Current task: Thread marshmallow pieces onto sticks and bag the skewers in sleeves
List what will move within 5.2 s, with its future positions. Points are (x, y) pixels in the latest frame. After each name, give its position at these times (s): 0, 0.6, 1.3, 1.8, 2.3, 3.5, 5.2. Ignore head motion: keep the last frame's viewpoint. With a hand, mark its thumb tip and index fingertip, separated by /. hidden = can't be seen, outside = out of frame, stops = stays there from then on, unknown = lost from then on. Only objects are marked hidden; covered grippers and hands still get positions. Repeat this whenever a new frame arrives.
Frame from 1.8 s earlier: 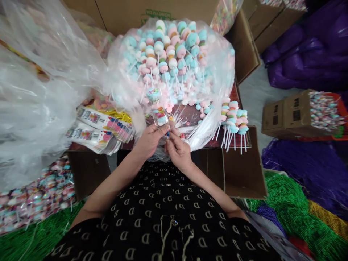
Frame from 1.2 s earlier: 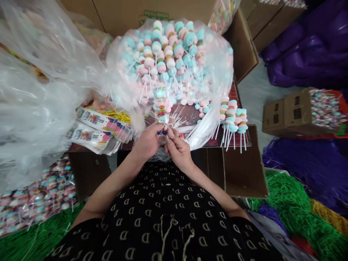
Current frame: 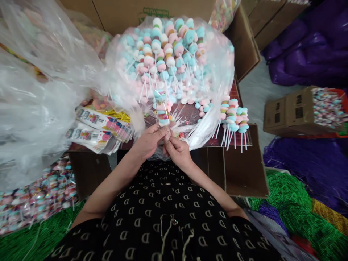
marshmallow skewer in printed sleeve: (162, 111) (183, 125) (170, 118) (62, 104) (67, 107) (68, 105) hidden
gold twist tie: hidden hidden hidden hidden hidden (119, 109) (127, 121)
left hand: (172, 126)/(166, 134) (183, 143)/(180, 148) (164, 132)/(161, 137) (76, 113)/(86, 126) (79, 115)/(88, 126) (82, 116)/(91, 127) unknown
right hand: (163, 139)/(163, 150) (178, 127)/(171, 121) (160, 123)/(166, 118) (119, 117)/(116, 118) (120, 111)/(123, 113) (117, 109)/(121, 106) (128, 122)/(127, 127)

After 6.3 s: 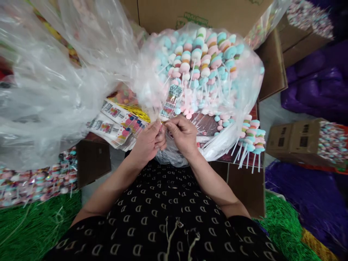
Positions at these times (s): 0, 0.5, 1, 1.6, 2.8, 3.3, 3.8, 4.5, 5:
marshmallow skewer in printed sleeve: (171, 103) (172, 100) (178, 141) (174, 149) (209, 141) hidden hidden hidden hidden
gold twist tie: (164, 123) (167, 124) (183, 118) (181, 127) (223, 158) hidden hidden hidden hidden
clear printed sleeve: hidden hidden hidden hidden hidden hidden (117, 118) (124, 111) (173, 128)
left hand: (162, 115)/(160, 135) (166, 121)/(165, 131) (149, 128)/(171, 140) (165, 122)/(170, 148) (199, 151)/(199, 144) (170, 137)/(173, 135) (125, 117)/(124, 112) (125, 109)/(126, 112) (174, 131)/(173, 121)
right hand: (165, 121)/(165, 127) (170, 124)/(168, 130) (185, 119)/(184, 124) (185, 128)/(184, 135) (227, 158)/(215, 154) unknown

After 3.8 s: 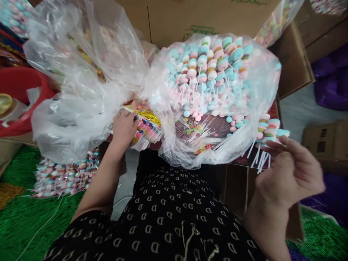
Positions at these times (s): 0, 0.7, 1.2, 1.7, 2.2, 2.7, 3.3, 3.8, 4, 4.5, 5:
clear printed sleeve: (132, 122) (138, 115) (181, 129) (190, 129) (189, 129) (186, 123) (190, 125) (203, 139) (209, 142) (203, 136) (198, 132)
pastel marshmallow skewer: (281, 139) (281, 139) (281, 139) (281, 139) (281, 139) (281, 139) (281, 139) (281, 139) (281, 139) (284, 140) (291, 132)
left hand: (138, 121)/(138, 117) (139, 114)/(139, 117) (182, 132)/(181, 122) (184, 133)/(176, 137) (182, 131)/(180, 137) (179, 128)/(176, 134) (184, 129)/(184, 131) (200, 142)/(192, 145) (206, 145)/(198, 147) (202, 133)/(195, 137) (195, 131)/(190, 137)
right hand: (281, 149)/(286, 140) (198, 141)/(190, 137) (183, 128)/(182, 130) (200, 126)/(199, 134) (199, 128)/(198, 131) (193, 120)/(196, 130) (196, 123)/(198, 128) (215, 132)/(210, 134) (225, 136)/(219, 135) (262, 148)/(262, 147) (290, 156)/(281, 156)

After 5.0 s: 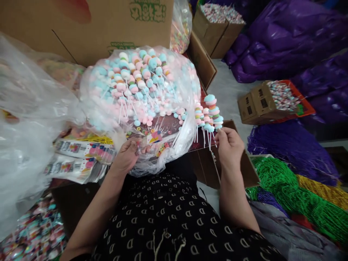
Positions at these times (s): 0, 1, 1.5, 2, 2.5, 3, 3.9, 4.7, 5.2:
clear printed sleeve: (144, 141) (147, 148) (146, 147) (149, 146) (155, 146) (157, 145) (142, 140) (148, 147) (144, 139)
pastel marshmallow skewer: (214, 113) (184, 146) (184, 143) (190, 135) (180, 124) (177, 125) (175, 144) (171, 152) (165, 142)
left hand: (137, 143)/(140, 147) (140, 146)/(143, 148) (140, 145)/(142, 147) (142, 145)/(142, 151) (152, 147)/(151, 150) (151, 146)/(150, 151) (137, 142)/(137, 143) (147, 147)/(149, 147) (121, 143)/(139, 153)
right hand: (218, 131)/(215, 133) (201, 147)/(200, 149) (200, 147)/(199, 149) (204, 143)/(203, 146) (164, 151)/(163, 151) (164, 147)/(166, 149) (192, 153)/(184, 152) (189, 154)/(185, 154) (180, 153)/(177, 152)

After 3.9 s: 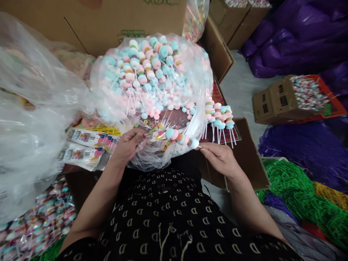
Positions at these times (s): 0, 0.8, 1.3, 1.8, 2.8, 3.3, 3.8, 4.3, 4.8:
clear printed sleeve: (149, 133) (155, 141) (151, 131) (146, 126) (132, 108) (129, 109) (123, 107) (128, 116) (132, 109)
pastel marshmallow skewer: (182, 138) (178, 147) (171, 136) (168, 135) (159, 129) (154, 131) (154, 132) (153, 136) (155, 131)
left hand: (143, 134)/(143, 136) (154, 140)/(155, 140) (129, 133)/(146, 146) (158, 126)/(159, 128) (157, 125)/(162, 114) (159, 120)/(161, 128) (130, 112)/(143, 106) (144, 113)/(149, 122) (147, 118)/(153, 112)
right hand: (200, 149)/(192, 148) (196, 150)/(193, 150) (186, 148)/(183, 147) (182, 148)/(179, 147) (174, 145)/(166, 143) (170, 146)/(163, 146) (170, 147)/(163, 147) (167, 147)/(162, 155) (167, 145)/(165, 152)

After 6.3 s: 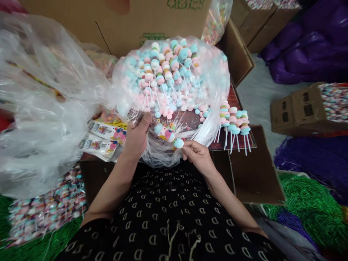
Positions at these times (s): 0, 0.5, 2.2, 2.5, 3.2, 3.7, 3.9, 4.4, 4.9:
clear printed sleeve: (150, 123) (146, 119) (161, 130) (164, 129) (156, 124) (155, 124) (157, 126) (158, 126) (161, 129)
pastel marshmallow skewer: (169, 136) (168, 136) (194, 106) (196, 110) (200, 106) (189, 134) (190, 135) (187, 134) (183, 136)
left hand: (150, 110)/(149, 119) (160, 118)/(162, 118) (158, 121)/(153, 126) unknown
right hand: (182, 146)/(180, 148) (180, 146)/(177, 150) (182, 127)/(185, 133) (177, 128)/(184, 136) (192, 128)/(186, 132) (200, 145)/(197, 152) (206, 146)/(201, 146) (206, 144)/(200, 141) (200, 146)/(195, 146)

